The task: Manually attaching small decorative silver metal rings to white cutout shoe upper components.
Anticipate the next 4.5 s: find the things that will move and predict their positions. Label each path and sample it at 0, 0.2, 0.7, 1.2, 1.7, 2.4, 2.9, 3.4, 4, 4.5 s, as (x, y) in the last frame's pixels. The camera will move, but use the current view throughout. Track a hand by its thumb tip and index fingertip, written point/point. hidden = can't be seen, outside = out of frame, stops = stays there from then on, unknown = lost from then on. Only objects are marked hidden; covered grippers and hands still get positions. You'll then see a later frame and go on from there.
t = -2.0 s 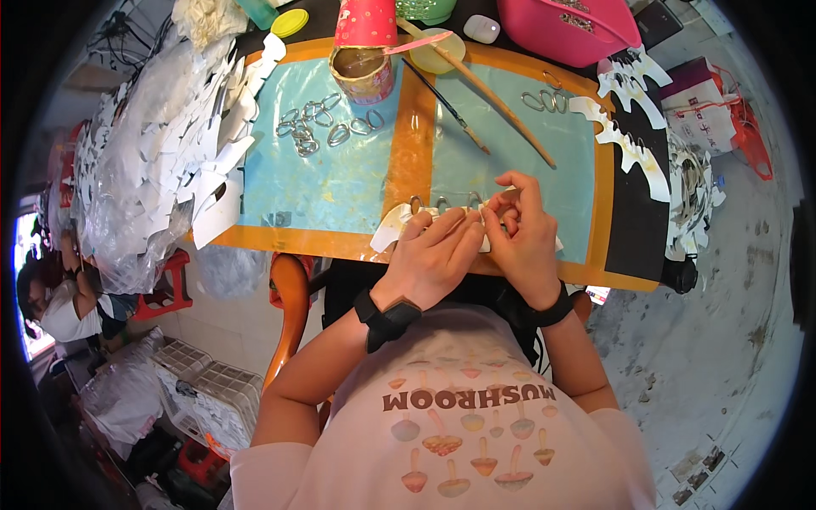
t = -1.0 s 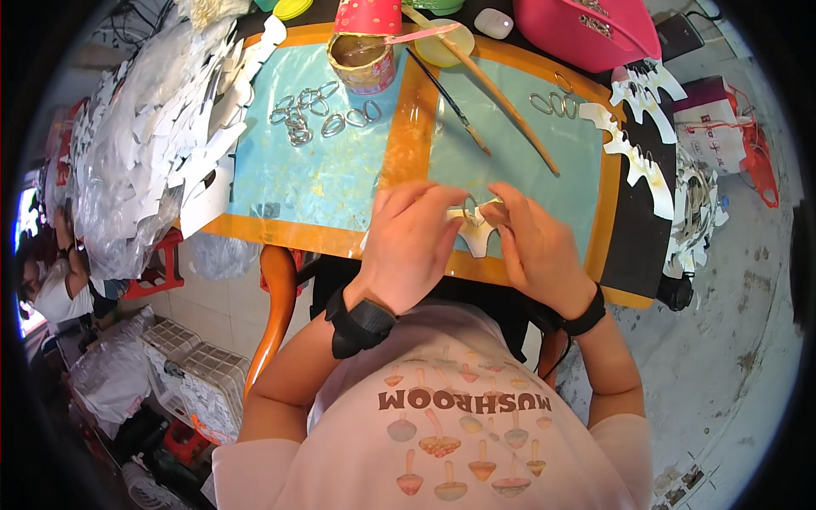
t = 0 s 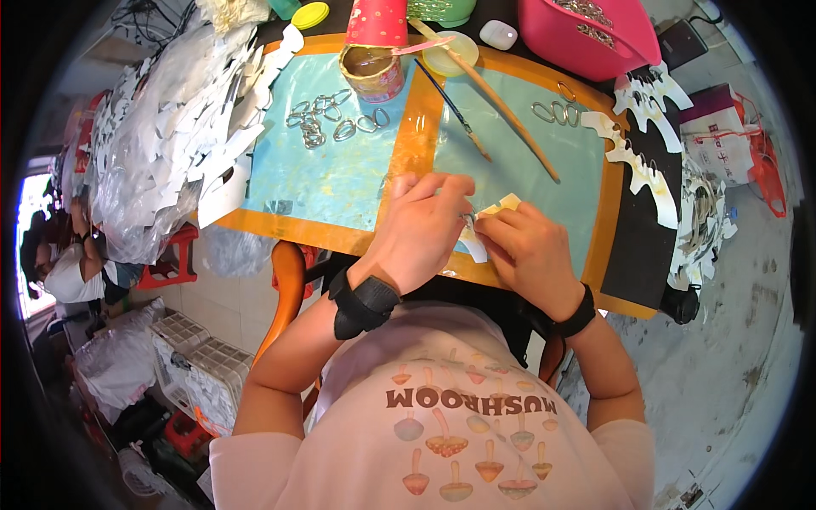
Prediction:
left hand: (451, 219)/(470, 191) (457, 218)/(474, 192) (462, 239)/(478, 224) (454, 221)/(469, 195) (444, 243)/(466, 231) (447, 241)/(460, 227) (452, 245)/(465, 235) (444, 241)/(453, 224) (449, 248)/(454, 234) (448, 252)/(455, 236)
right hand: (487, 239)/(487, 231) (487, 234)/(488, 225) (483, 241)/(481, 224) (484, 239)/(481, 230) (488, 238)/(484, 215) (492, 266)/(474, 237) (489, 274)/(475, 241) (493, 245)/(488, 226) (489, 258)/(475, 240) (486, 263)/(470, 241)

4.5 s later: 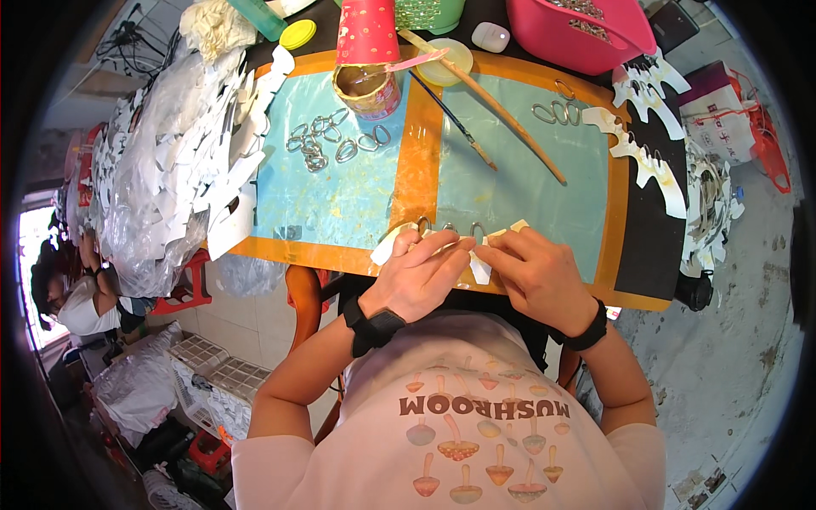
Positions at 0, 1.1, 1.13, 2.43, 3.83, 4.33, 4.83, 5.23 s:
left hand: (461, 264)/(466, 247) (469, 251)/(473, 242) (470, 252)/(474, 242) (468, 253)/(475, 247) (453, 280)/(470, 258) (447, 285)/(468, 259) (449, 285)/(471, 257) (462, 276)/(475, 252)
right hand: (499, 272)/(482, 252) (497, 254)/(494, 243) (497, 253)/(494, 241) (519, 246)/(513, 212) (505, 275)/(498, 259) (513, 278)/(496, 252) (512, 271)/(495, 249) (518, 258)/(498, 234)

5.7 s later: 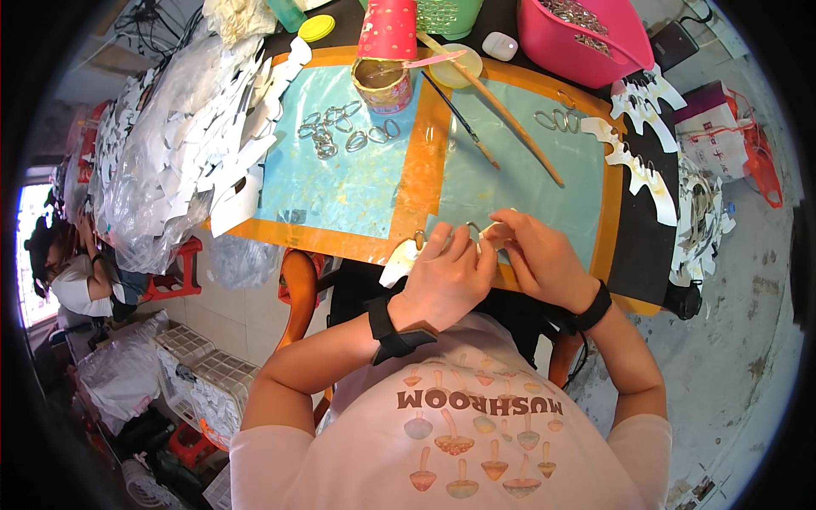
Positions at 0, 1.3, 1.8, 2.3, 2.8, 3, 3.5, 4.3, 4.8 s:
white cutout shoe upper with attached rings: (477, 250) (470, 249) (464, 251) (465, 228) (467, 208) (459, 226) (487, 248) (483, 247) (489, 244)
left hand: (472, 260)/(478, 251) (465, 282)/(481, 255) (465, 289)/(478, 260) (438, 279)/(461, 254) (490, 245)/(489, 236) (489, 254)/(491, 233) (471, 256)/(486, 231) (465, 267)/(478, 256) (482, 268)/(498, 243)
right hand: (512, 245)/(500, 219) (518, 262)/(506, 251) (510, 267)/(492, 240) (484, 223)/(491, 225) (505, 231)/(515, 233) (522, 250)/(534, 253) (510, 234)/(504, 257) (510, 243)/(506, 269) (513, 228)/(508, 256)

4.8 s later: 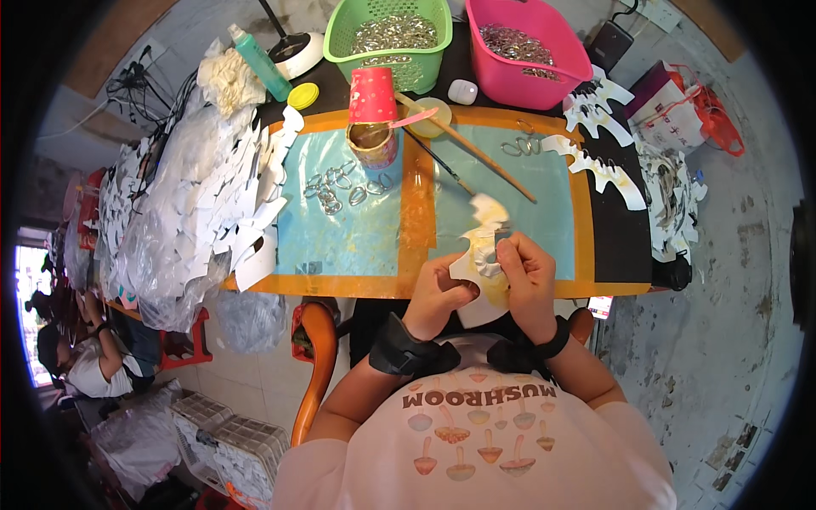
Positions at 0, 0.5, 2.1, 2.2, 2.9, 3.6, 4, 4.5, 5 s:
white cutout shoe upper with attached rings: (483, 261) (472, 270) (456, 234) (460, 233) (455, 231) (450, 229) (445, 227) (443, 228) (448, 234)
silver oval metal ring: (511, 149) (511, 149) (531, 178) (543, 217) (507, 249) (511, 253) (510, 259) (485, 248) (483, 250)
left hand: (481, 282)/(490, 260) (474, 278)/(482, 267) (460, 259)/(447, 253) (436, 255)/(418, 257) (474, 269)/(459, 271) (480, 274)/(463, 265) (460, 272)/(451, 256) (457, 257)/(448, 248) (458, 269)/(446, 256)
right hand: (500, 244)/(501, 269) (492, 237)/(490, 262) (532, 178)/(535, 178) (547, 213)/(544, 213) (509, 250)/(503, 238) (515, 249)/(510, 240) (512, 251)/(509, 244) (489, 250)/(491, 245) (485, 248)/(487, 241)

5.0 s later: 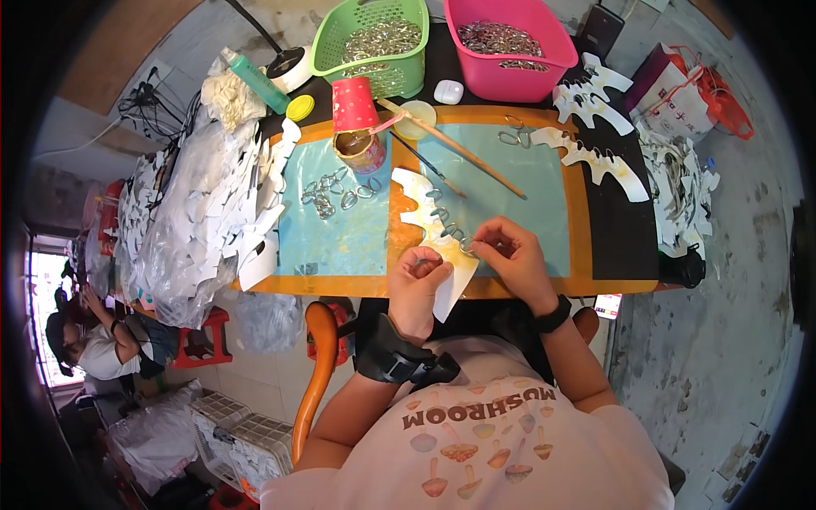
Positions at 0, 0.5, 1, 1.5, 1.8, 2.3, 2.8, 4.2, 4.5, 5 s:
white cutout shoe upper with attached rings: (436, 233) (438, 232) (440, 233) (438, 233) (456, 260) (467, 256) (470, 258) (470, 265) (476, 268) (475, 272)
silver oval metal ring: (468, 247) (469, 248) (466, 245) (467, 245) (486, 244) (491, 234) (490, 242) (489, 251) stops
left hand: (448, 267)/(436, 255) (450, 268)/(441, 253) (453, 268)/(440, 251) (457, 275)/(445, 253) (474, 308)/(471, 280) (491, 257)/(491, 226) (495, 260)/(490, 234) (482, 272)/(492, 258) (473, 271)/(484, 261) (469, 282)/(488, 260)
right hand: (474, 246)/(476, 239) (473, 245)/(474, 239) (465, 252)/(473, 237) (467, 258)/(474, 249) (490, 258)/(495, 253) (500, 254)/(500, 249) (502, 256)/(502, 250) (515, 288)/(500, 271) (511, 292)/(495, 272) (510, 293)/(495, 272)

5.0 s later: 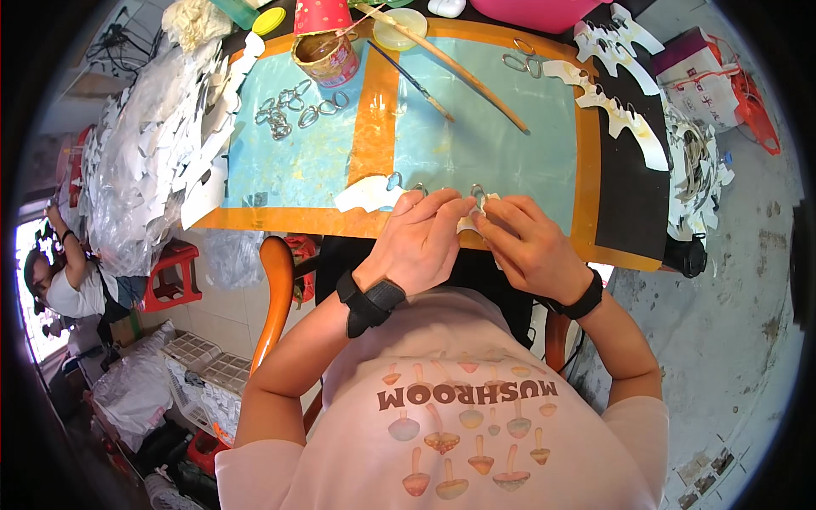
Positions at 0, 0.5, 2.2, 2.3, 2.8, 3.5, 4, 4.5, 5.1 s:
left hand: (448, 225)/(474, 202) (450, 232)/(471, 207) (466, 247)/(489, 209) (467, 246)/(488, 208) (468, 248)/(487, 208) (479, 226)/(478, 211) (478, 223)/(477, 207) (458, 230)/(473, 221) (456, 251)/(468, 234)
right hand: (497, 245)/(481, 217) (502, 223)/(494, 199) (501, 207)/(505, 190) (511, 208)/(516, 185) (512, 213)/(500, 191) (496, 210)/(496, 202) (497, 208)/(500, 200) (508, 223)/(497, 208) (515, 244)/(496, 215)

